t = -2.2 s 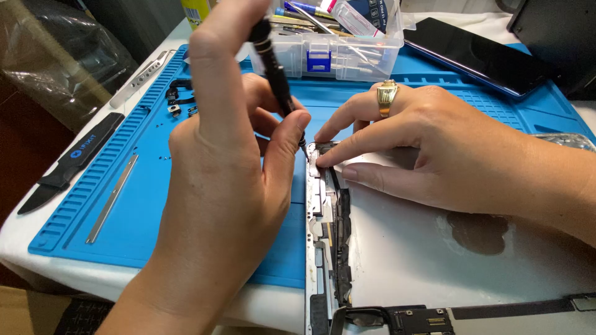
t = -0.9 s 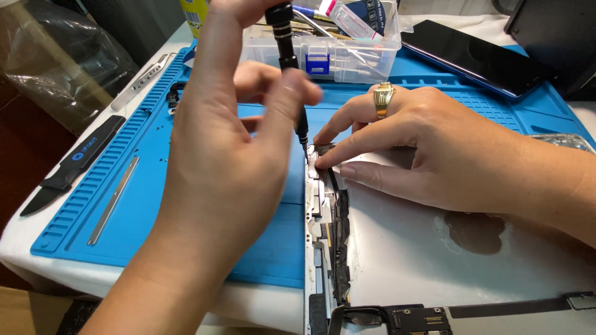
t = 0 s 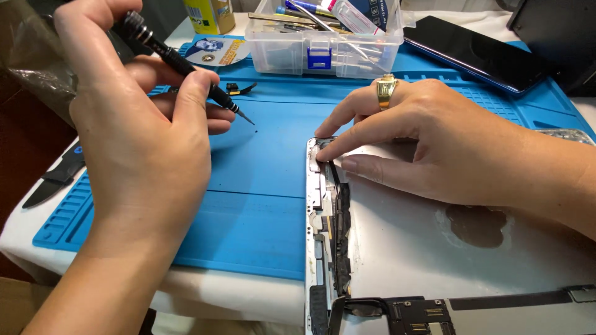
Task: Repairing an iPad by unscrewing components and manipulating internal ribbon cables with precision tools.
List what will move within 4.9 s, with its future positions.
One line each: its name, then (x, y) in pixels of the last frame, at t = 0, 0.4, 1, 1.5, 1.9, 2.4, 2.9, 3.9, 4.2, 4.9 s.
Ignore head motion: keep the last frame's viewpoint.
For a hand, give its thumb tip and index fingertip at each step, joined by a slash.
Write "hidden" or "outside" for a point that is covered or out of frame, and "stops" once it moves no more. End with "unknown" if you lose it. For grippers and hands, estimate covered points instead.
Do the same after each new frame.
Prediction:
black precision screwdriver: (186, 70) (206, 78) (269, 105) (268, 107) (268, 106) (260, 76) (271, 78) (303, 70) (301, 66) (299, 66)
tiny black screw: (256, 130) (289, 122) (346, 136) (346, 138) (345, 139) (308, 143) (310, 147) stops
left hand: (199, 75)/(133, 5) (219, 84)/(145, 24) (275, 104)/(217, 53) (274, 106)/(215, 54) (274, 108)/(215, 51) (276, 83)/(221, 10) (282, 92)/(238, 4) (299, 61)/outside (334, 46)/outside (324, 63)/outside
right hand: (350, 166)/(327, 170) (347, 159)/(329, 143) (353, 156)/(360, 151) (354, 156)/(363, 155) (353, 156)/(362, 155) (345, 168)/(326, 162) (350, 162)/(330, 166) (348, 164)/(327, 162) stops

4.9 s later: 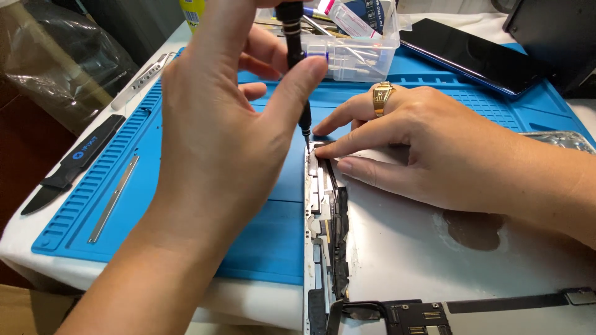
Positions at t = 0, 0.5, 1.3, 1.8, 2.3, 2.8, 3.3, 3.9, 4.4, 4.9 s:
black precision screwdriver: (297, 70) (302, 72) (222, 159) (220, 159) (221, 173) (234, 174) (262, 229) stops
opened silver iPad housing: (454, 267) (454, 267) (454, 267) (453, 260) (457, 205) (452, 207) stops
left hand: (322, 67)/outside (319, 73)/outside (217, 136)/(182, 72) (217, 137)/(184, 78) (219, 139)/(237, 123) (254, 176)/(280, 169) (306, 240)/(297, 231) (320, 248)/(303, 233) (309, 245)/(305, 233) (308, 258)/(307, 247)
right hand: (349, 166)/(324, 166) (349, 169)/(327, 169) (361, 236)/(304, 179) outside/(281, 211) (363, 250)/(314, 180) (343, 230)/(327, 228) (330, 220)/(336, 219) (341, 218)/(330, 212) (337, 233)/(336, 221) (339, 231)/(346, 222)

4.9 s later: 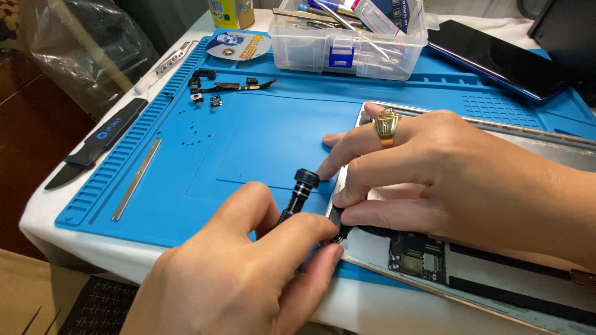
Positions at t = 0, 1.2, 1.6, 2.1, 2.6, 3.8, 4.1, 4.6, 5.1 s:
black precision screwdriver: (284, 221) (274, 215) (287, 205) (164, 141) (73, 113) (185, 111) (197, 111) (199, 109) (209, 100)
tiny black screw: hidden hidden hidden hidden hidden (257, 158) (265, 166) (265, 167) (293, 172)
left hand: (328, 250)/(326, 239) (356, 172)/(351, 180) (333, 210)/(327, 225) (180, 144)/(113, 30) (69, 104)/(78, 109) (201, 115)/(123, 59) (211, 116)/(136, 45) (215, 115)/(141, 40) (220, 120)/(143, 43)
right hand: (358, 226)/(366, 218) (351, 224)/(375, 218) (354, 224)/(382, 222) (343, 228)/(360, 219) (340, 223)/(363, 220) (339, 223)/(368, 218) (341, 227)/(367, 220) (341, 227)/(367, 224) (344, 225)/(373, 217)

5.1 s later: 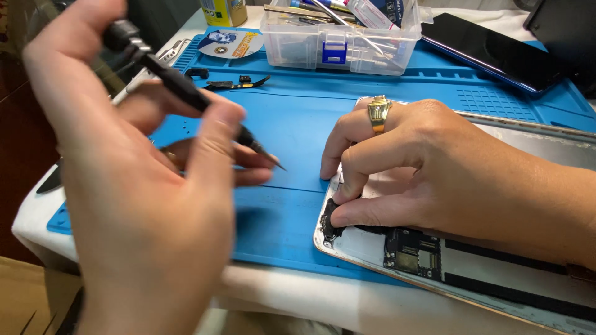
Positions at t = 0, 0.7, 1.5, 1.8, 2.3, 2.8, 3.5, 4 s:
black precision screwdriver: (196, 98) (263, 134) (310, 136) (306, 136) (314, 139) (313, 140) (261, 149) (268, 154)
tiny black screw: (286, 170) (322, 215) stops
left hand: (208, 118)/(123, 40) (246, 131)/(183, 69) (215, 130)/(150, 75) (216, 131)/(154, 80) (198, 113)/(140, 64) (201, 121)/(149, 79) (190, 128)/(146, 97) (159, 135)/(120, 111)
right hand: (339, 223)/(369, 214) (338, 220)/(363, 213) (341, 219)/(357, 209) (344, 220)/(350, 210) (343, 228)/(347, 214) (344, 230)/(352, 219) (336, 230)/(357, 219) (338, 228)/(361, 216)

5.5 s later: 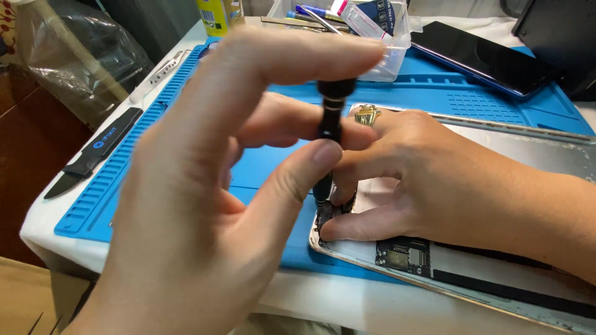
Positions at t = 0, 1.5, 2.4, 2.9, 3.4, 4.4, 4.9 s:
black precision screwdriver: (328, 147) (312, 143) (88, 98) (97, 94) (244, 124) (256, 127) (257, 130)
tiny black screw: hidden hidden (182, 149) (183, 146) (323, 149) (334, 152) (335, 155)
left hand: (189, 104)/(167, 93) (195, 115)/(186, 113) (83, 90)/(82, 86) (100, 88)/(39, 25) (234, 117)/(183, 83) (252, 121)/(198, 82) (253, 122)/(199, 84)
right hand: (334, 238)/(351, 214) (335, 237)/(337, 213) (336, 197)/(330, 185) (335, 195)/(326, 182) (341, 181)/(328, 161) (343, 174)/(341, 166) (343, 173)/(341, 168)

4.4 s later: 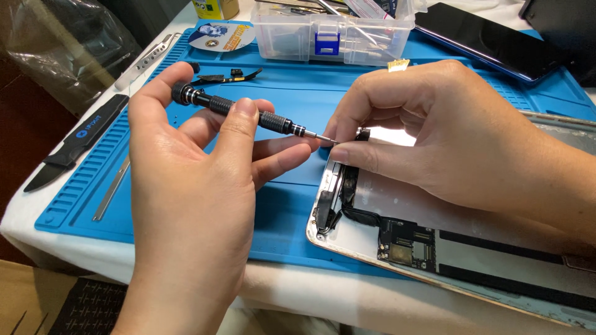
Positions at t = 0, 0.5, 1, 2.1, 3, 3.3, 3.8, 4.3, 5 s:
black precision screwdriver: (251, 115) (253, 118) (249, 115) (246, 127) (233, 136) (245, 138) (269, 137) (295, 126) (303, 125)
tiny black screw: (335, 142) (336, 145) (336, 147) (332, 154) (312, 213) (316, 217) stops
left hand: (247, 108)/(188, 66) (248, 110)/(189, 68) (247, 108)/(183, 59) (241, 132)/(180, 71) (230, 130)/(160, 58) (234, 127)/(173, 63) (240, 115)/(192, 61) (193, 113)/(153, 70) (193, 111)/(172, 83)
right hand: (345, 165)/(343, 157) (345, 165)/(343, 159) (345, 174)/(339, 154) (339, 176)/(344, 169) (338, 209)/(326, 200) (336, 206)/(327, 200) (334, 209)/(327, 203) (334, 211)/(329, 195) (338, 209)/(333, 196)

